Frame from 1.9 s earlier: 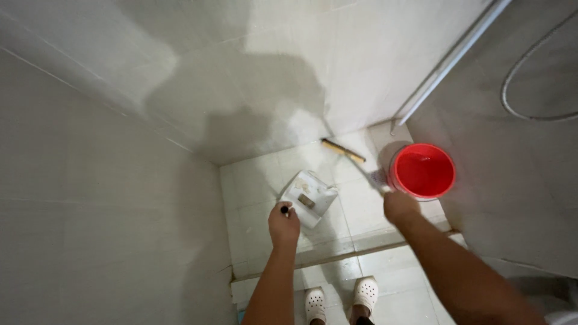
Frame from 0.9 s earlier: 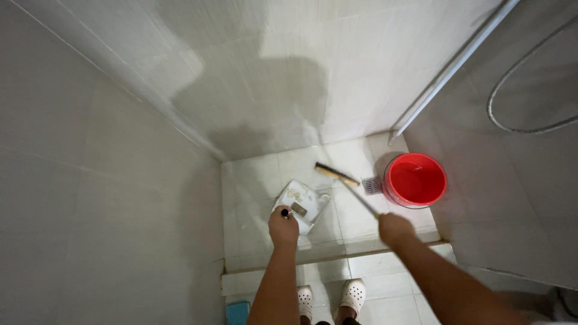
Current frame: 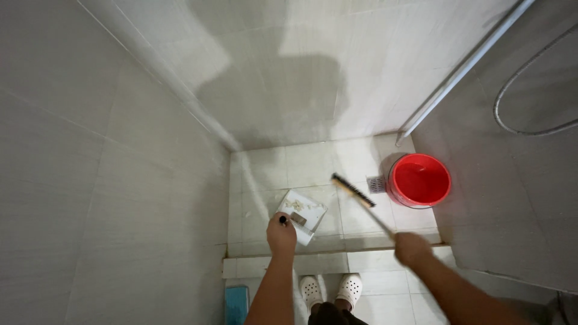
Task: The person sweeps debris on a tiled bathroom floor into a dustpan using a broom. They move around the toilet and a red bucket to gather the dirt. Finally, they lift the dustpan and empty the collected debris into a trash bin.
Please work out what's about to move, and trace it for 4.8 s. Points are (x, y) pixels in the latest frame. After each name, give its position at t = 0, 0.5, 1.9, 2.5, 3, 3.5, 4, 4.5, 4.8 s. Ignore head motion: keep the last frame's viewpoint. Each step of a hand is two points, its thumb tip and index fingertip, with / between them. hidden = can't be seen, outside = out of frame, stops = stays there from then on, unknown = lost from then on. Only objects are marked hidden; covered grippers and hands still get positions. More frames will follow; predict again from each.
yellow broom with metal handle: (368, 210) (341, 209) (243, 162) (259, 156) (291, 171) (285, 167) (259, 169) (242, 195) (246, 194)
white long-handled dustpan: (301, 216) (288, 217) (240, 230) (272, 210) (280, 210) (281, 211) (279, 211) (259, 220) (255, 225)
left hand: (287, 220)/(288, 218) (263, 225)/(263, 223) (243, 261)/(240, 258) (273, 235)/(271, 236) (285, 219)/(283, 220) (290, 218)/(287, 217) (281, 233)/(279, 233) (274, 235)/(269, 237) (268, 234)/(264, 235)
right hand: (401, 246)/(400, 244) (404, 243)/(405, 236) (282, 152)/(284, 147) (292, 142)/(292, 142) (319, 134)/(319, 133) (323, 149)/(321, 148) (296, 135)/(288, 138) (273, 170)/(273, 170) (267, 151)/(263, 154)

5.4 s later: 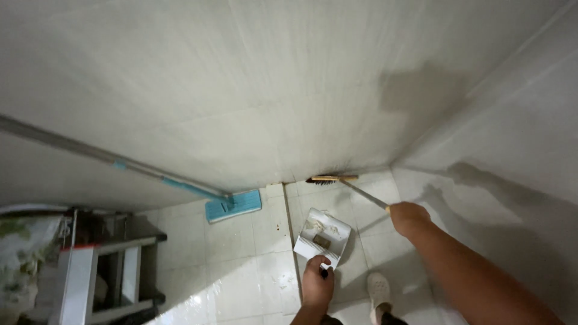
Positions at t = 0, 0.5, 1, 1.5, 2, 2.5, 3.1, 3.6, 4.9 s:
yellow broom with metal handle: (355, 189) (371, 221) (361, 204) (351, 259) (374, 270) (416, 255) outside (363, 312) (362, 220)
white long-handled dustpan: (322, 238) (336, 256) (342, 295) outside outside outside (325, 319) (331, 291) (320, 280)
left hand: (331, 270)/(327, 263) (339, 275)/(339, 267) outside outside outside outside outside outside outside
right hand: (399, 217)/(397, 214) (437, 220)/(431, 218) (419, 205)/(413, 202) (400, 273)/(405, 274) (445, 270)/(446, 263) (481, 238)/(499, 240) (418, 299)/(435, 302) (403, 277)/(410, 269) (407, 211)/(407, 206)

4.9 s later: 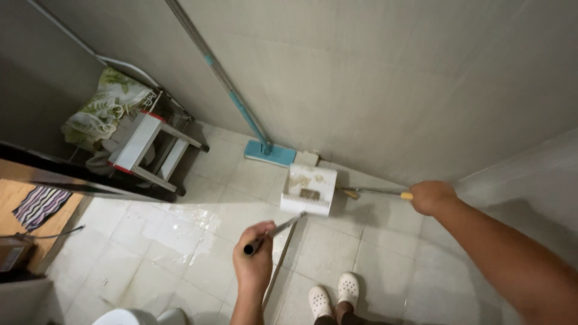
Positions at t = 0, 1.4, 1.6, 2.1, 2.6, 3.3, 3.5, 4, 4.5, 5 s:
yellow broom with metal handle: (370, 190) (363, 167) (354, 183) (366, 163) (371, 172) (367, 197) (367, 181) (350, 208) (349, 187) (330, 214)
white long-handled dustpan: (309, 191) (318, 192) (315, 192) (320, 188) (321, 190) (321, 211) (322, 214) (322, 221) (317, 224) (310, 225)
left hand: (268, 236)/(272, 229) (320, 216)/(326, 212) (324, 215)/(330, 211) (327, 209)/(334, 205) (320, 219)/(325, 213) (323, 238)/(329, 232) (323, 246)/(328, 240) (324, 241)/(331, 237) (317, 243)/(322, 241) (320, 238)/(325, 237)
right hand: (414, 201)/(418, 200) (404, 190)/(408, 199) (389, 211)/(393, 218) (404, 194)/(406, 195) (431, 197)/(428, 195) (430, 205)/(426, 206) (426, 195)/(425, 197) (386, 218)/(390, 220) (380, 206)/(382, 209) (373, 223)/(375, 222)

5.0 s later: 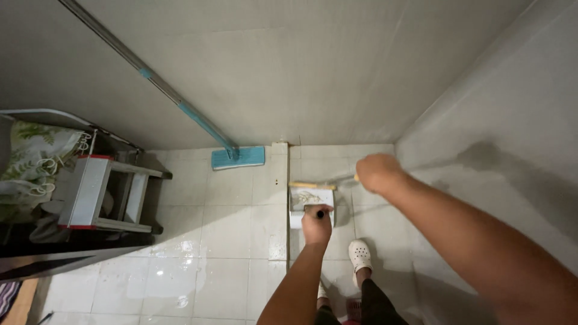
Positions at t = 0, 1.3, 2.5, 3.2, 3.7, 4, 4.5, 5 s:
yellow broom with metal handle: (327, 184) (346, 141) (337, 167) (337, 192) (250, 207) (203, 215) (210, 210) (187, 273)
white long-handled dustpan: (311, 203) (325, 190) (320, 220) (311, 218) (235, 249) (188, 283) (175, 293) (172, 299)
left hand: (325, 211)/(329, 209) (332, 213)/(336, 212) (331, 238)/(336, 235) (307, 261)/(308, 262) (224, 310)/(223, 313) outside/(189, 324) (185, 317)/(187, 312) (185, 313)/(185, 308)
right hand: (370, 176)/(370, 175) (392, 134)/(391, 135) (371, 164)/(373, 167) (369, 152)/(369, 152) (281, 162)/(278, 156) (237, 173)/(240, 162) (246, 204)/(250, 198) (228, 247)/(233, 245)

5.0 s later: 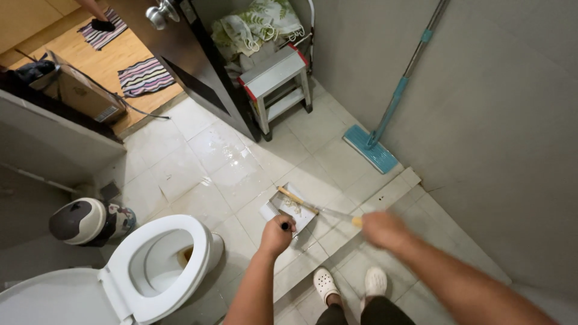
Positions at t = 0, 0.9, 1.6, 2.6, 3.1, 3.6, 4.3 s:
yellow broom with metal handle: (319, 209) (331, 192) (305, 144) (248, 154) (201, 160) (127, 138) (122, 161)
white long-handled dustpan: (289, 211) (309, 211) (297, 207) (242, 200) (236, 208) (207, 211) (192, 211)
left hand: (287, 230)/(293, 227) (291, 226)/(295, 226) (274, 252)/(275, 249) (250, 214)/(250, 210) (241, 239)/(241, 237) (236, 237)/(235, 235) (219, 225)/(219, 223)
right hand: (369, 228)/(370, 229) (384, 196)/(385, 194) (355, 130)/(359, 125) (285, 146)/(289, 145) (229, 110)/(229, 113) (164, 116)/(167, 118) (121, 112)/(124, 114)

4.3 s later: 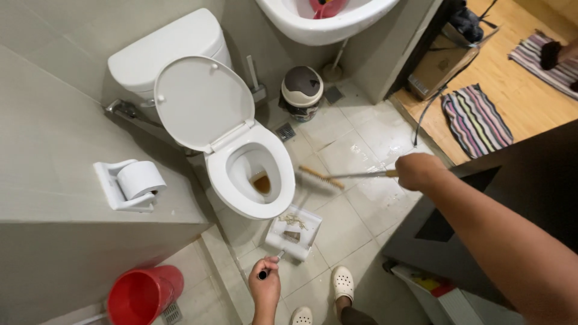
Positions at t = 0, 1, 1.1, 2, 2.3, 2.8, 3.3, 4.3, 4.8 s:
yellow broom with metal handle: (348, 175) (337, 177) (336, 168) (315, 134) (304, 113) (289, 136) (323, 205) (327, 227) (316, 234)
white long-handled dustpan: (293, 234) (294, 233) (293, 232) (295, 213) (295, 212) (294, 213) (294, 230) (284, 263) (282, 272)
left hand: (273, 266)/(275, 269) (278, 265)/(279, 265) (277, 262)/(277, 264) (293, 250)/(293, 250) (294, 249)/(293, 250) (297, 245)/(295, 246) (295, 245)/(298, 244) (279, 289)/(279, 288) (258, 316)/(257, 318)
right hand: (408, 179)/(407, 177) (389, 179)/(388, 178) (392, 174)/(393, 173) (355, 142)/(349, 141) (346, 122)/(345, 120) (322, 162)/(320, 154) (360, 237)/(356, 230) (364, 262)/(366, 253) (370, 249)/(367, 241)

